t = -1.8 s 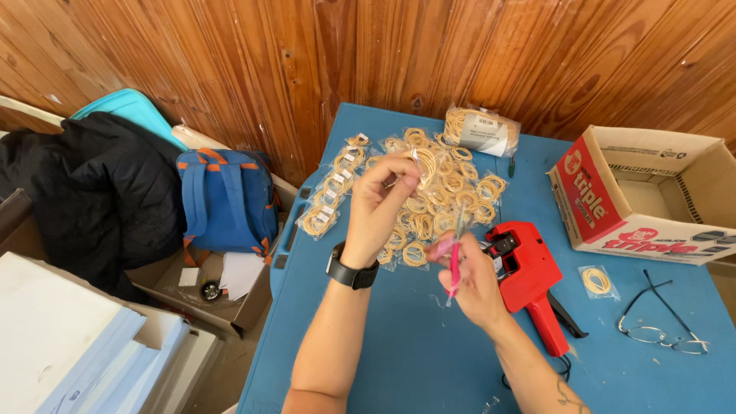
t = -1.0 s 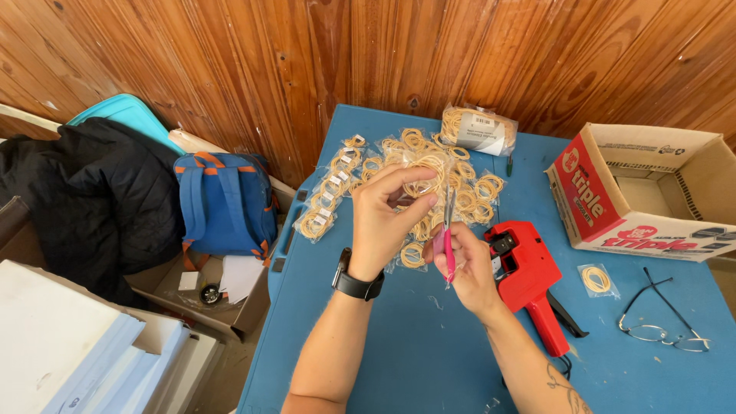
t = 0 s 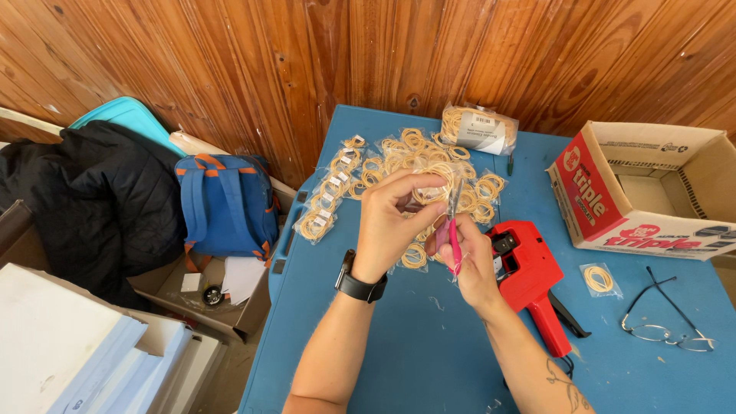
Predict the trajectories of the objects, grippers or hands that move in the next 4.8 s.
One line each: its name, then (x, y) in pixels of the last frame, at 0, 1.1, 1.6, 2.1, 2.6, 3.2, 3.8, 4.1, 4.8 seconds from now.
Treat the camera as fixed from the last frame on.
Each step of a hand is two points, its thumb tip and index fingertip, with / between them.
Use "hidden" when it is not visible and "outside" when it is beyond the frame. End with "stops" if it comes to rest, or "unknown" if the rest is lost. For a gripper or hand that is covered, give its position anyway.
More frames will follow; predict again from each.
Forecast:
pink-handled scissors: (452, 224) (463, 211) (471, 208) (452, 218) (455, 219) (475, 206) (427, 332) (427, 349) (425, 345)
small packet of rubber bands: (431, 185) (442, 191) (443, 191) (436, 186) (438, 190) (442, 194) (430, 180) (429, 182) (411, 166)
left hand: (443, 204)/(442, 182) (455, 212)/(456, 187) (453, 213)/(451, 187) (446, 206)/(444, 181) (449, 210)/(448, 184) (451, 213)/(452, 186) (436, 192)/(441, 182) (438, 192)/(442, 181) (399, 173)/(399, 143)
right hand: (441, 246)/(431, 230) (453, 226)/(441, 221) (461, 222)/(447, 220) (438, 235)/(437, 230) (441, 231)/(438, 226) (460, 219)/(456, 216) (448, 345)/(445, 333) (456, 376)/(441, 362) (532, 297)/(545, 287)

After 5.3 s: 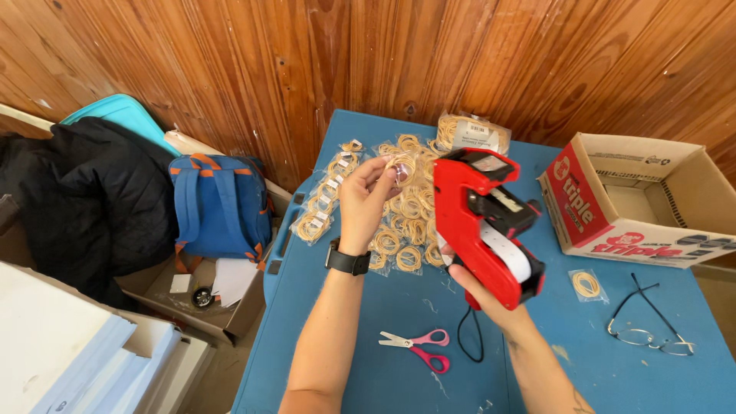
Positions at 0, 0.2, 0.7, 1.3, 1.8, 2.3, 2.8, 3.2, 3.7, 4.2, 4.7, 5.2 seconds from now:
pink-handled scissors: (419, 346) (419, 346) (419, 346) (419, 346) (419, 346) (419, 346) (419, 346) (419, 346) (419, 346) (419, 352) (417, 353) (426, 319)
red price label gun: (481, 228) (467, 226) (444, 215) (522, 241) (523, 254) (523, 252) (519, 248) (516, 239) (495, 254) stops
small packet of rubber bands: (399, 169) (402, 165) (379, 162) (350, 159) (321, 185) (327, 187) (334, 188) hidden hidden hidden hidden hidden
small packet of rubber bands: hidden hidden hidden hidden hidden hidden hidden (388, 192) (402, 184) (397, 179) stops
left hand: (392, 171)/(390, 158) (395, 171)/(395, 158) (393, 173)/(401, 156) (335, 159)/(342, 149) (325, 181)/(316, 177) (350, 183)/(350, 168) (390, 243)/(384, 224) (395, 197)/(395, 182) (406, 187)/(385, 177) (397, 185)/(379, 181) (398, 188)/(405, 182) (397, 186)/(403, 175)
right hand: (459, 265)/(466, 247) (434, 259)/(442, 263) (416, 253)/(426, 243) (487, 278)/(477, 262) (485, 289)/(476, 275) (484, 288)/(475, 274) (483, 286)/(474, 272) (509, 284)/(518, 263) (477, 301)/(478, 285) (440, 347)/(430, 325) (445, 358)/(421, 341) (464, 336)/(446, 321)

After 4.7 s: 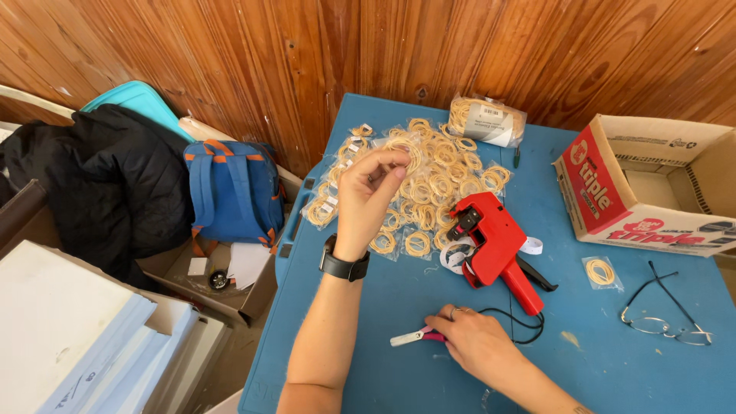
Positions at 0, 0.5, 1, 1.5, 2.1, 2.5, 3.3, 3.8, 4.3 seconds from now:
pink-handled scissors: (423, 335) (432, 302) (441, 250) (446, 214) (440, 211) (444, 209) (446, 208) (449, 197) (461, 185)
small packet of rubber bands: (399, 154) (399, 154) (405, 158) (413, 161) (417, 164) (420, 164) (424, 172) (432, 177) (443, 181)
left hand: (403, 169)/(409, 162) (402, 167)/(408, 155) (408, 171)/(410, 152) (417, 175)/(414, 151) (421, 179)/(416, 152) (422, 179)/(417, 152) (426, 182)/(423, 156) (434, 188)/(433, 160) (445, 199)/(447, 172)
right hand: (451, 339)/(427, 323) (470, 319)/(452, 304) (427, 258)/(437, 235) (433, 235)/(429, 211) (429, 230)/(426, 217) (436, 227)/(427, 219) (437, 224)/(429, 214) (438, 213)/(433, 207) (447, 198)/(445, 193)

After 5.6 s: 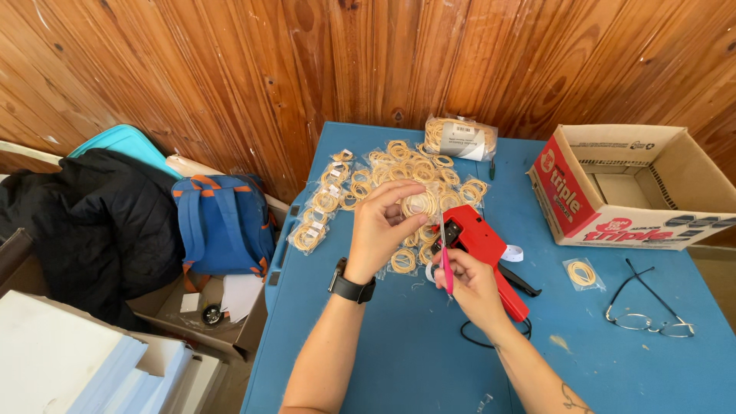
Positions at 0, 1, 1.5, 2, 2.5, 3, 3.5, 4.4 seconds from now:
pink-handled scissors: (444, 252) (442, 233) (468, 211) (466, 226) (438, 266) (422, 348) (454, 302) (395, 295)
small packet of rubber bands: (420, 205) (423, 207) (417, 208) (414, 285) (414, 285) (414, 285) (417, 286) (421, 288)
left hand: (426, 217)/(421, 188) (431, 221)/(428, 192) (420, 222)/(407, 164) (439, 264)/(441, 217) (376, 186)/(375, 188) (363, 177)/(348, 149) (455, 289)/(444, 292) (414, 269)/(418, 272)
right hand: (433, 271)/(431, 261) (432, 249)/(426, 246) (468, 222)/(447, 214) (489, 247)/(438, 248) (463, 288)/(424, 286) (441, 362)/(447, 345) (458, 306)/(472, 300) (482, 294)/(506, 261)

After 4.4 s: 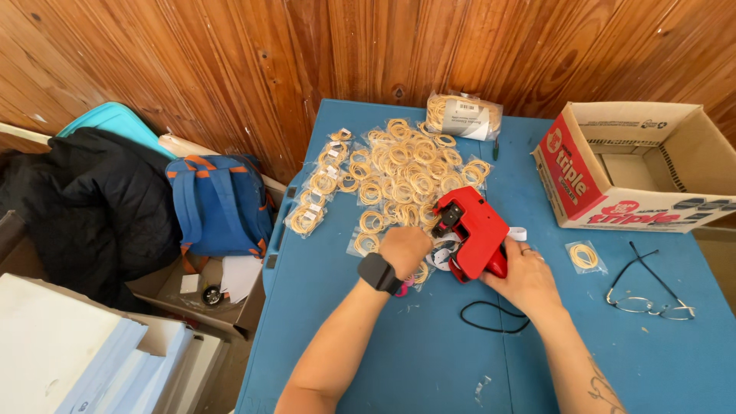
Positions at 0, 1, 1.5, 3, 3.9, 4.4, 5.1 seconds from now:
pink-handled scissors: (400, 290) (400, 290) (400, 290) (400, 290) (400, 290) (400, 290) (390, 277)
red price label gun: (477, 233) (486, 243) (470, 241) (504, 272) (475, 218) (463, 201) (463, 201)
small packet of rubber bands: (419, 271) (422, 182) (412, 177) hidden hidden hidden hidden
left hand: (412, 253)/(416, 255) (407, 175)/(422, 159) (397, 171)/(422, 161) (356, 187)/(358, 183) (380, 175)/(348, 156) (388, 176)/(368, 149) (389, 173)/(365, 159)
right hand: (480, 278)/(505, 244) (449, 267)/(462, 262) (458, 277)/(465, 249) (484, 311)/(471, 309) (470, 259)/(493, 236) (423, 280)/(420, 260) (421, 283)/(411, 282)

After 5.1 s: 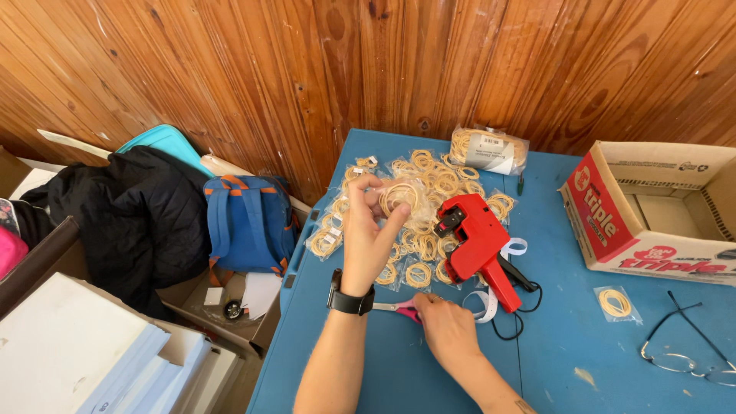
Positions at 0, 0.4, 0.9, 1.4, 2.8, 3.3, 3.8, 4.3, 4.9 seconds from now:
pink-handled scissors: (403, 307) (407, 301) (459, 267) (463, 264) (492, 252) (523, 247) (469, 265) (474, 261) (471, 258)
small packet of rubber bands: (401, 199) (413, 200) (425, 208) (436, 215) (464, 237) (457, 229) (428, 206) (440, 214) (442, 216)
left hand: (406, 205)/(384, 190) (413, 204)/(414, 210) (437, 219)/(434, 206) (449, 224)/(446, 211) (482, 253)/(482, 232) (469, 246)/(466, 225) (441, 218)/(432, 201) (456, 226)/(449, 207) (456, 228)/(453, 208)
right hand: (436, 316)/(427, 314) (429, 312)/(422, 303) (449, 295)/(442, 282) (450, 288)/(447, 279) (474, 267)/(466, 266) (493, 262)/(503, 236) (452, 288)/(456, 273) (456, 280)/(457, 263) (455, 279)/(457, 270)

